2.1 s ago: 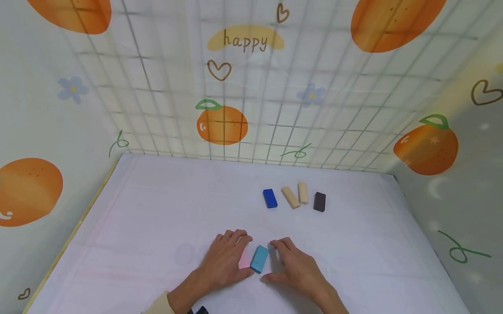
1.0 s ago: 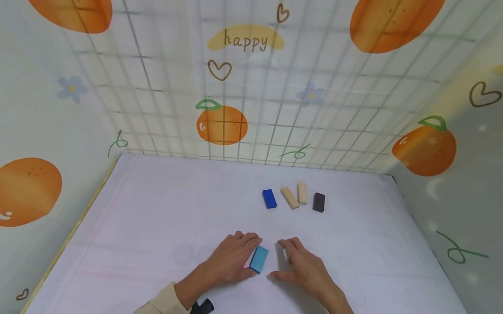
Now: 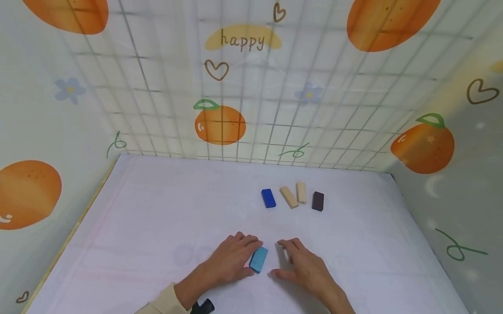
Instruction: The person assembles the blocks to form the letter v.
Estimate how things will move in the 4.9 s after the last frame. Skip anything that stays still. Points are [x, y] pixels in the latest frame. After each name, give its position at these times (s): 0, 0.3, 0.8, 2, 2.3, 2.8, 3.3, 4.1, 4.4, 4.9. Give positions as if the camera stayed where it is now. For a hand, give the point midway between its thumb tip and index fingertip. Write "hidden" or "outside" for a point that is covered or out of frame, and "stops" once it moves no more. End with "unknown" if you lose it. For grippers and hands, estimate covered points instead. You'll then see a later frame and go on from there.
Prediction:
right hand: [289, 254] [289, 254] [291, 252] [305, 237] [311, 232] [314, 229] [319, 223] [322, 219] [324, 216] [328, 212]

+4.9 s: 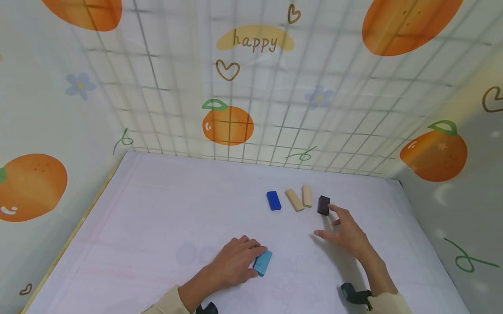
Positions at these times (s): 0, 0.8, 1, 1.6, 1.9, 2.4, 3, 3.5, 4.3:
right hand: [334, 217] [335, 215] [335, 214] [336, 211] [336, 210] [338, 208] [338, 208] [338, 206] [339, 204]

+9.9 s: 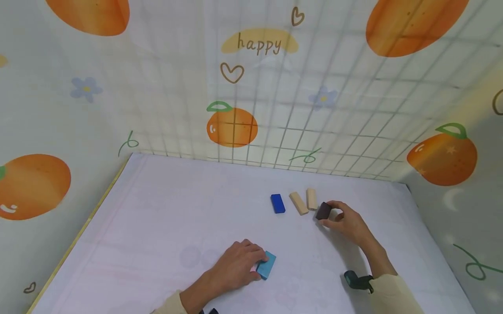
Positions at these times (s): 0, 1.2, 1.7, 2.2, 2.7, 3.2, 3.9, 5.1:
dark brown block: [323, 211] [314, 213] [311, 211] [302, 217] [292, 225] [286, 230] [278, 233] [272, 238]
right hand: [337, 211] [328, 212] [325, 210] [317, 215] [307, 224] [302, 228] [294, 231] [288, 237]

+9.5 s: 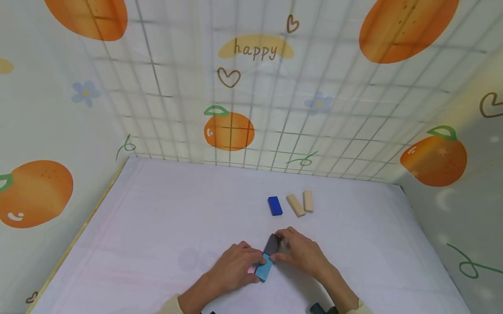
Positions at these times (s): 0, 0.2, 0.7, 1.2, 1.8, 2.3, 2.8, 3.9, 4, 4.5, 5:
right hand: [288, 243] [288, 243] [288, 243] [288, 243] [289, 243] [288, 243] [294, 233] [309, 214] [310, 212] [313, 209] [314, 205]

